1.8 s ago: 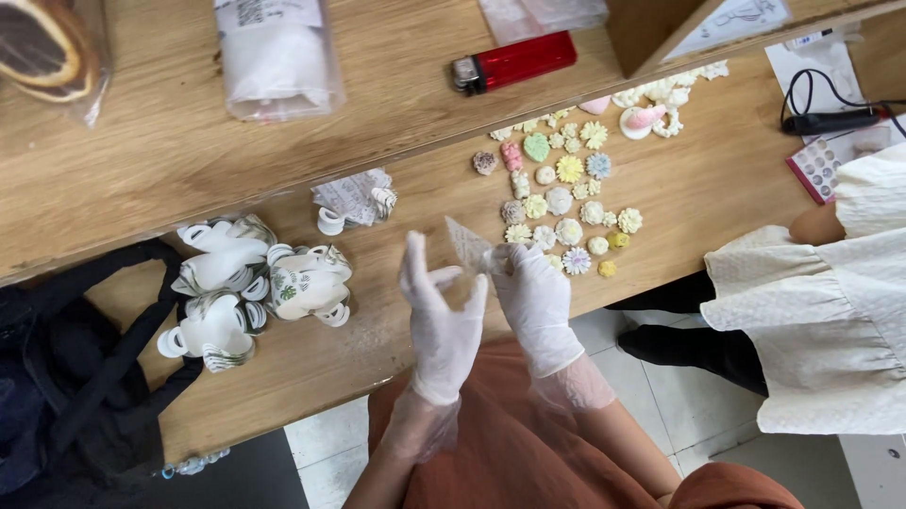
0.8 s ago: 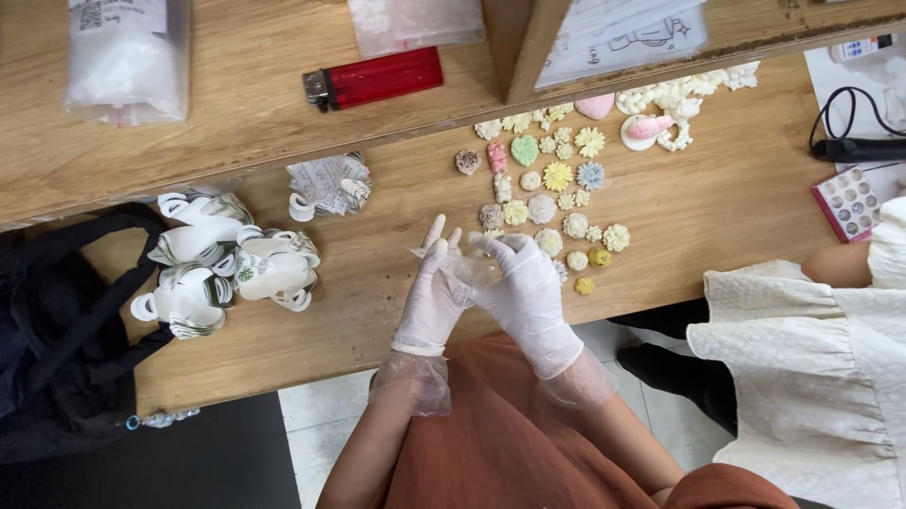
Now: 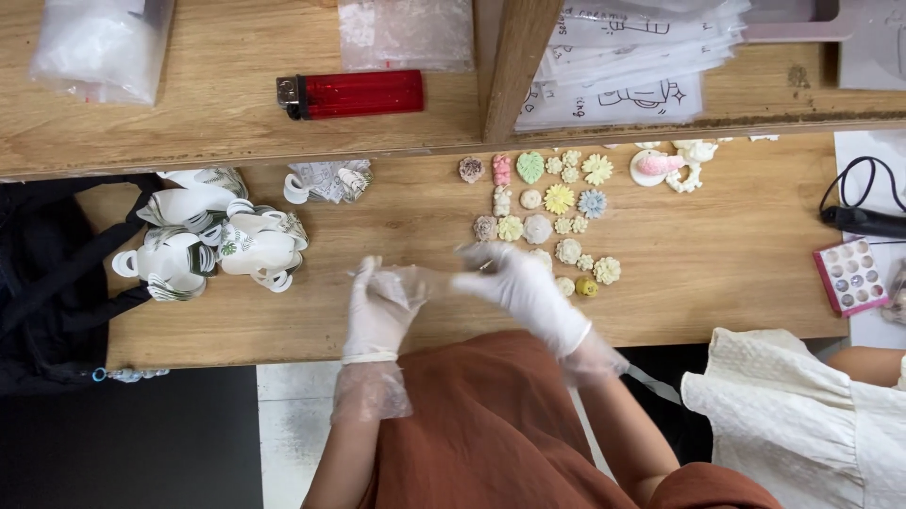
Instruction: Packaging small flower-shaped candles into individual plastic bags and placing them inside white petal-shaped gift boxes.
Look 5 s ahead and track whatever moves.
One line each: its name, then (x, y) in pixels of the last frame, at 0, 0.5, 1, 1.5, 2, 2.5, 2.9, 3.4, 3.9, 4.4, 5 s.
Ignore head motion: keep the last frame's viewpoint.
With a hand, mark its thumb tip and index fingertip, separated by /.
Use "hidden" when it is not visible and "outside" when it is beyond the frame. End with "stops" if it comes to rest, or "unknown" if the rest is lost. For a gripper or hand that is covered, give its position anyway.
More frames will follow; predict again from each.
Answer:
small clear printed plastic bag: (401, 286) (366, 329) (344, 331) (309, 285) (275, 253) (214, 273) (198, 284) (224, 287) (268, 270) (280, 251) (253, 301)
pink bear-shaped candle: (501, 170) (499, 169) (472, 188) (414, 229) (308, 338) (241, 305) (229, 307) (221, 303) (264, 283) (280, 262) (247, 299)
left hand: (368, 260)/(386, 257) (321, 309)/(351, 288) (297, 312)/(332, 289) (256, 255)/(315, 222) (217, 229)/(260, 207) (137, 263)/(190, 193) (114, 285)/(168, 201) (152, 272)/(208, 213) (195, 261)/(228, 212) (229, 257)/(253, 200) (240, 283)/(271, 267)
right hand: (455, 285)/(460, 253) (490, 183)/(505, 175) (503, 164)/(510, 166) (405, 230)/(426, 210) (320, 311)/(312, 313) (279, 304)/(258, 305) (268, 308)/(253, 312) (261, 316)/(252, 301) (317, 290)/(315, 284) (308, 278)/(323, 265) (298, 332)/(264, 293)

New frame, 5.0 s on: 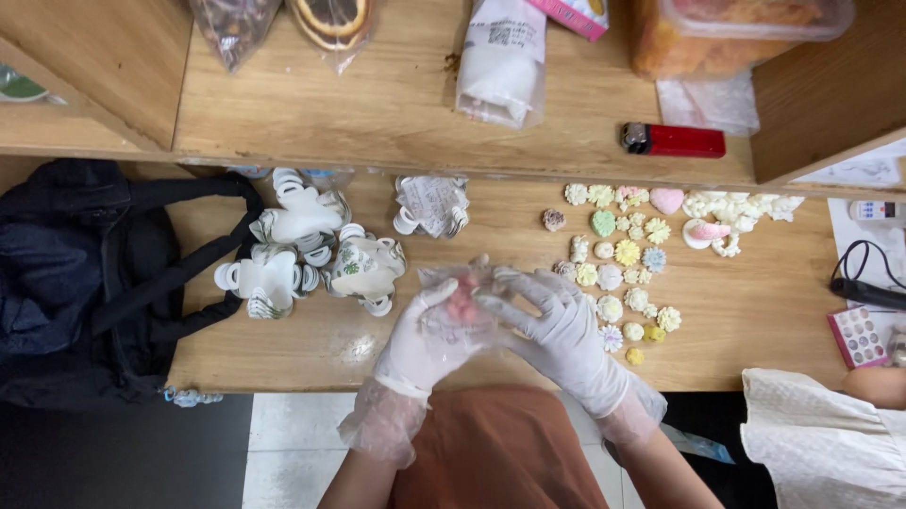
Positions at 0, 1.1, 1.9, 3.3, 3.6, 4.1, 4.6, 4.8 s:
small clear printed plastic bag: (456, 303) (581, 334) (553, 473) (476, 395) (498, 416) (527, 406) (533, 401) (538, 406)
pink bear-shaped candle: (462, 298) (580, 337) (549, 466) (494, 397) (503, 418) (536, 408) stops
left hand: (443, 286)/(472, 274) (561, 307)/(565, 294) (525, 443)/(540, 432) (441, 433)/(471, 379) (461, 407)/(487, 365) (496, 397)/(505, 375) (509, 396)/(528, 395) (511, 392)/(530, 390)
right hand: (487, 336)/(488, 293) (599, 310)/(596, 303) (597, 422)/(582, 419) (533, 421)/(494, 383) (567, 455)/(580, 417) (559, 386)/(562, 380) (563, 371)/(572, 361) (561, 375)/(563, 375)

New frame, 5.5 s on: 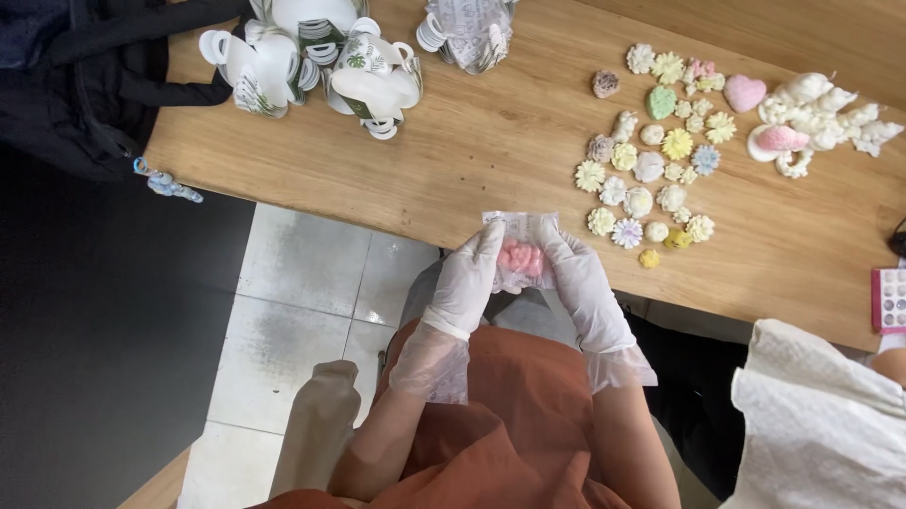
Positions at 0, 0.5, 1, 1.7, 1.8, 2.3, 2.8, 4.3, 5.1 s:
small clear printed plastic bag: (520, 252) (547, 231) (552, 216) (523, 206) (512, 200) (499, 203) (497, 201) (500, 206) (494, 208)
pink bear-shaped candle: (520, 257) (548, 237) (553, 220) (521, 211) (510, 203) (499, 207) (496, 199) (500, 206) (492, 206)
white petal-shaped gift box: (374, 79) (380, 70) (417, 114) (496, 195) (496, 193) (497, 194) stops
left hand: (493, 229)/(510, 245) (384, 87)/(366, 89) (393, 122)/(370, 91) (486, 214)/(464, 181) (484, 221)/(464, 180) (487, 217)/(463, 187) (488, 219)/(464, 187) (484, 234)/(468, 195) (487, 231)/(478, 195)
right hand: (545, 228)/(528, 235) (582, 225)/(557, 218) (595, 213)/(563, 204) (513, 228)/(525, 222) (504, 219)/(516, 209) (521, 204)/(524, 210) (513, 210)/(514, 218) (524, 210)/(531, 215) (522, 209)/(521, 212)

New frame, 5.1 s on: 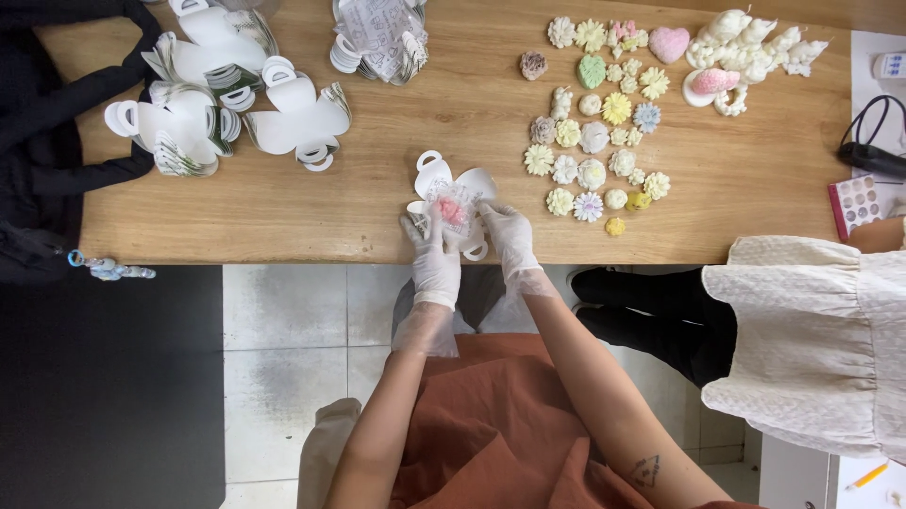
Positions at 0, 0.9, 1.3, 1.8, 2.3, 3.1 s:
small clear printed plastic bag: (452, 211) (462, 198) (462, 198) (457, 193) (454, 196) hidden
white petal-shaped gift box: (452, 202) (461, 191) (462, 194) (457, 194) (453, 193) (439, 189)
left hand: (450, 234)/(432, 201) (551, 462)/(511, 356) (440, 244)/(403, 207) (435, 193)/(416, 184) (438, 188)/(413, 163) (457, 220)/(445, 178)
right hand: (480, 204)/(480, 207) (511, 204)/(513, 219) (497, 203)/(505, 211) (480, 188)/(495, 191) (473, 192)/(496, 190) (454, 215)/(453, 184)

